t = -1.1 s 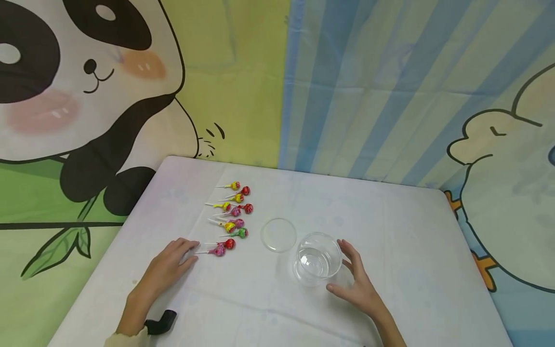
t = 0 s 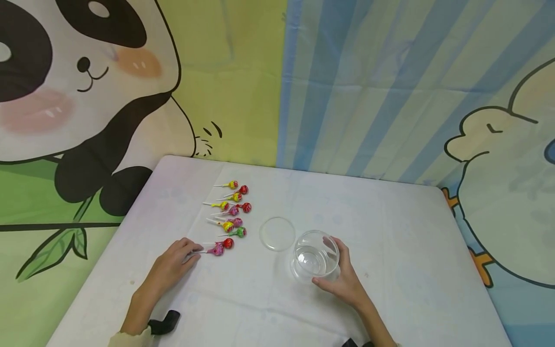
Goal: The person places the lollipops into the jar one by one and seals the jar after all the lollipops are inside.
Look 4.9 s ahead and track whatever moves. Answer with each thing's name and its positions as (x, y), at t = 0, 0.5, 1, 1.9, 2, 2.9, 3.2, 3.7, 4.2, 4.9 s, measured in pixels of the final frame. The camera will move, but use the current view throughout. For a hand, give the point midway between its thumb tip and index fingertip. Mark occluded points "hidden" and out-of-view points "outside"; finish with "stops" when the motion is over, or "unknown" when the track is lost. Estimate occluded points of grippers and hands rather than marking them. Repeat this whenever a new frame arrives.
pink lollipop: (216, 250) (216, 251) (216, 251) (267, 244) (280, 244) (329, 256) (328, 261) (318, 269) (310, 270) (310, 266)
left hand: (197, 256) (197, 258) (196, 256) (243, 236) (256, 236) (320, 246) (325, 250) (321, 263) (313, 264) (224, 243)

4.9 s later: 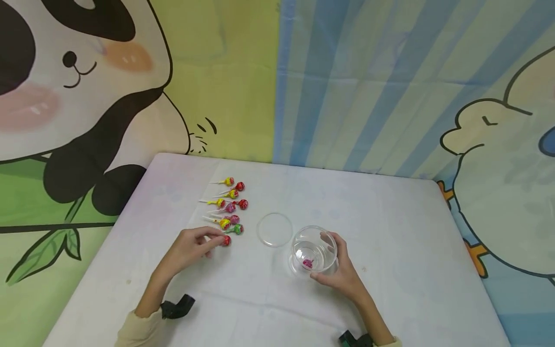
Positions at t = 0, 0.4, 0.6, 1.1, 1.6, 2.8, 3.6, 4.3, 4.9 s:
red lollipop: (225, 241) (225, 241) (225, 241) (225, 241) (225, 241) (230, 243) (276, 248) (313, 252) (305, 259)
left hand: (220, 242) (170, 256) (168, 257) (168, 257) (192, 248) (213, 243) (255, 243) (305, 249) (308, 253)

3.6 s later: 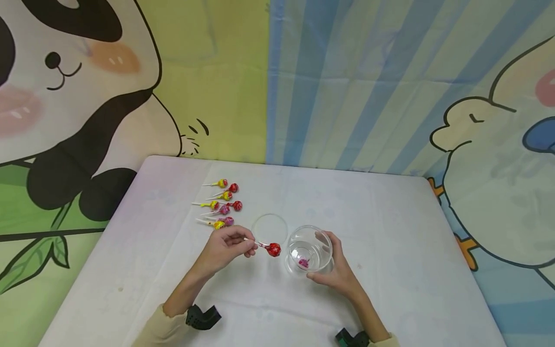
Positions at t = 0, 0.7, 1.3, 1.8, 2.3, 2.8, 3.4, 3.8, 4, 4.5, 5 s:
red lollipop: (271, 249) (309, 252) (301, 259) stops
yellow lollipop: (218, 225) (218, 225) (218, 225) (218, 225) (218, 225) (218, 225) (218, 225) (218, 226) (218, 226) (215, 228) (248, 229)
left hand: (250, 244) (301, 249) (304, 253) (305, 251) (242, 228) (190, 217) (194, 222) (193, 223) (195, 225) (191, 225) (221, 228)

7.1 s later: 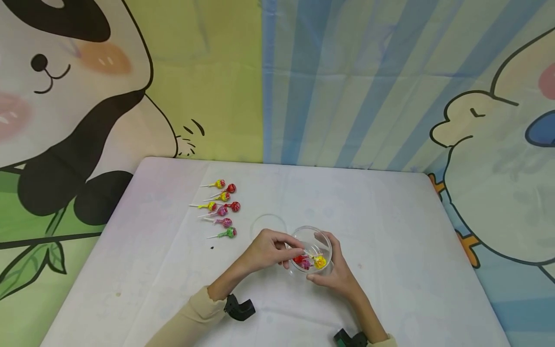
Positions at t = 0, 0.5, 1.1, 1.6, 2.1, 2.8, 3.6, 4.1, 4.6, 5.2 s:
yellow lollipop: (219, 183) (219, 183) (219, 183) (219, 183) (219, 183) (219, 183) (217, 184) (225, 186) (277, 222) (305, 239)
left hand: (301, 254) (307, 267) (311, 262) (288, 252) (235, 229) (202, 187) (201, 187) (206, 185) (257, 218) (287, 229)

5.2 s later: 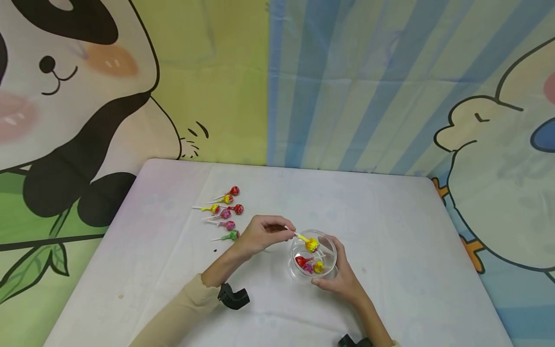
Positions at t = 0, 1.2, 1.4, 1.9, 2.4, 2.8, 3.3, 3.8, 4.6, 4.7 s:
yellow lollipop: (310, 244) (326, 262) (325, 262) (316, 259) (314, 252) stops
left hand: (291, 234) (327, 257) (325, 256) (312, 255) (287, 249) (255, 248) (209, 228) (198, 216) (204, 217) (204, 218)

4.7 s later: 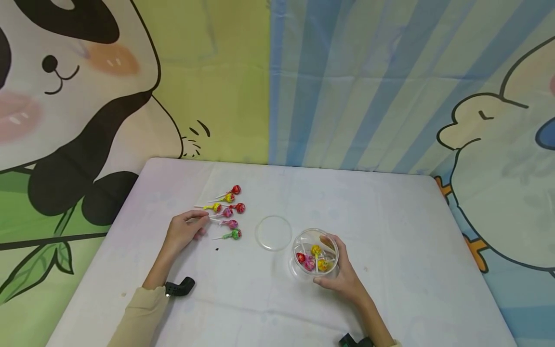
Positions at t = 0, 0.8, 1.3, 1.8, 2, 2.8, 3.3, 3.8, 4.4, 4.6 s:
pink lollipop: (226, 213) (245, 218) (299, 244) (320, 266) (322, 267) (318, 268) (310, 266) stops
left hand: (205, 217) (220, 214) (278, 234) (309, 255) (312, 257) (317, 265) (302, 257) (216, 238) (197, 223) (205, 219)

